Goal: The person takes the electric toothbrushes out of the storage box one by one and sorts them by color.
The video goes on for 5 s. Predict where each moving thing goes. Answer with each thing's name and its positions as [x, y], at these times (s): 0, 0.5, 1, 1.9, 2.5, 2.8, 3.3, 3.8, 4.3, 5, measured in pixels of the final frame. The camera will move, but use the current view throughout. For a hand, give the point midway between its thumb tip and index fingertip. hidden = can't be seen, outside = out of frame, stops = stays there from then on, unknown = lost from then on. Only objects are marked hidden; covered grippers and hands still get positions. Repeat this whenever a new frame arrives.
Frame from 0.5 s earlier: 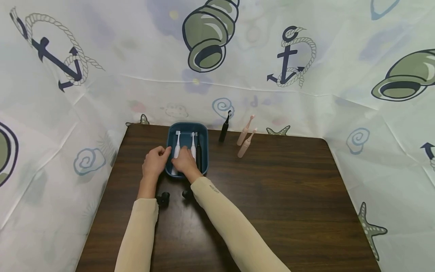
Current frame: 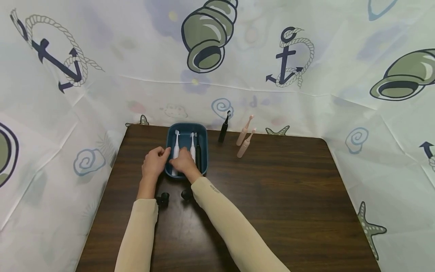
white electric toothbrush: [176, 153] [179, 149] [188, 142] [204, 139] [214, 141] [219, 142] [227, 147] [239, 151] [253, 149] [265, 139]
right hand: [171, 155] [172, 152] [182, 145] [199, 142] [208, 144] [213, 147] [221, 150] [232, 155] [245, 152] [258, 143]

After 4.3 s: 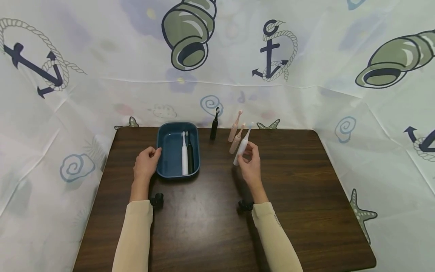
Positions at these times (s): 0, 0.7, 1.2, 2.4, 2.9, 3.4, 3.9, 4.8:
white electric toothbrush: [243, 144] [255, 134] [255, 129] [253, 128] stops
right hand: [236, 149] [248, 138] [248, 132] [245, 131] [247, 132] [254, 133] [260, 129] [245, 129]

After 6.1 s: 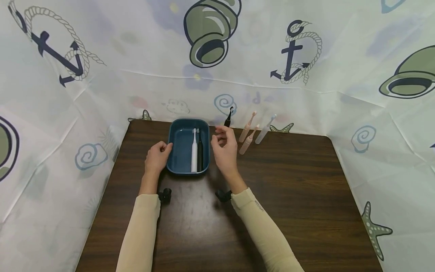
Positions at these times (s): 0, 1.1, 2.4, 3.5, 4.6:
white electric toothbrush: [194, 150] [194, 150] [193, 149] [187, 150] [185, 146]
right hand: [209, 131] [183, 139] [184, 144] [181, 148] [178, 146]

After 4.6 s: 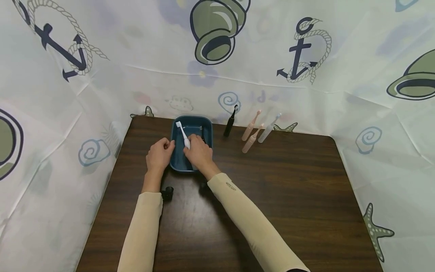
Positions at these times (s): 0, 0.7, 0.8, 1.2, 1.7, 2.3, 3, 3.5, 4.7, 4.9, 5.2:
white electric toothbrush: [188, 144] [193, 139] [193, 138] [196, 136] [200, 133] [210, 133] [224, 133] [228, 136] [250, 141] [257, 141] [264, 142]
right hand: [181, 143] [186, 137] [187, 136] [189, 135] [194, 132] [204, 132] [218, 133] [222, 134] [245, 141] [251, 141] [258, 142]

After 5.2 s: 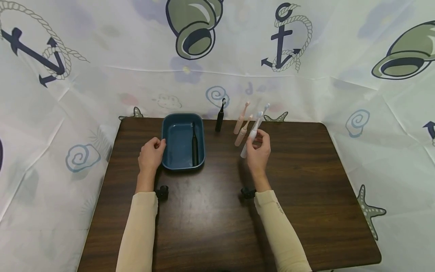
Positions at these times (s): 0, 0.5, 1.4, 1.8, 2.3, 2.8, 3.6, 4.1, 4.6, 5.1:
white electric toothbrush: [253, 134] [261, 134] stops
right hand: [247, 134] [254, 132] [258, 131] [258, 131] [258, 131] [258, 131] [269, 125] [257, 123] [227, 128] [204, 129]

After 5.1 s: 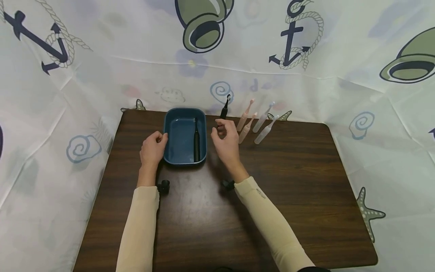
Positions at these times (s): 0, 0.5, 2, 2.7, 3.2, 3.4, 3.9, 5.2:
black electric toothbrush: [196, 140] [196, 140] [194, 139] [189, 139] [188, 138] [188, 138] [186, 135] [195, 119]
right hand: [209, 125] [197, 128] [182, 135] [183, 135] [184, 134] [184, 135] [179, 135] [191, 120]

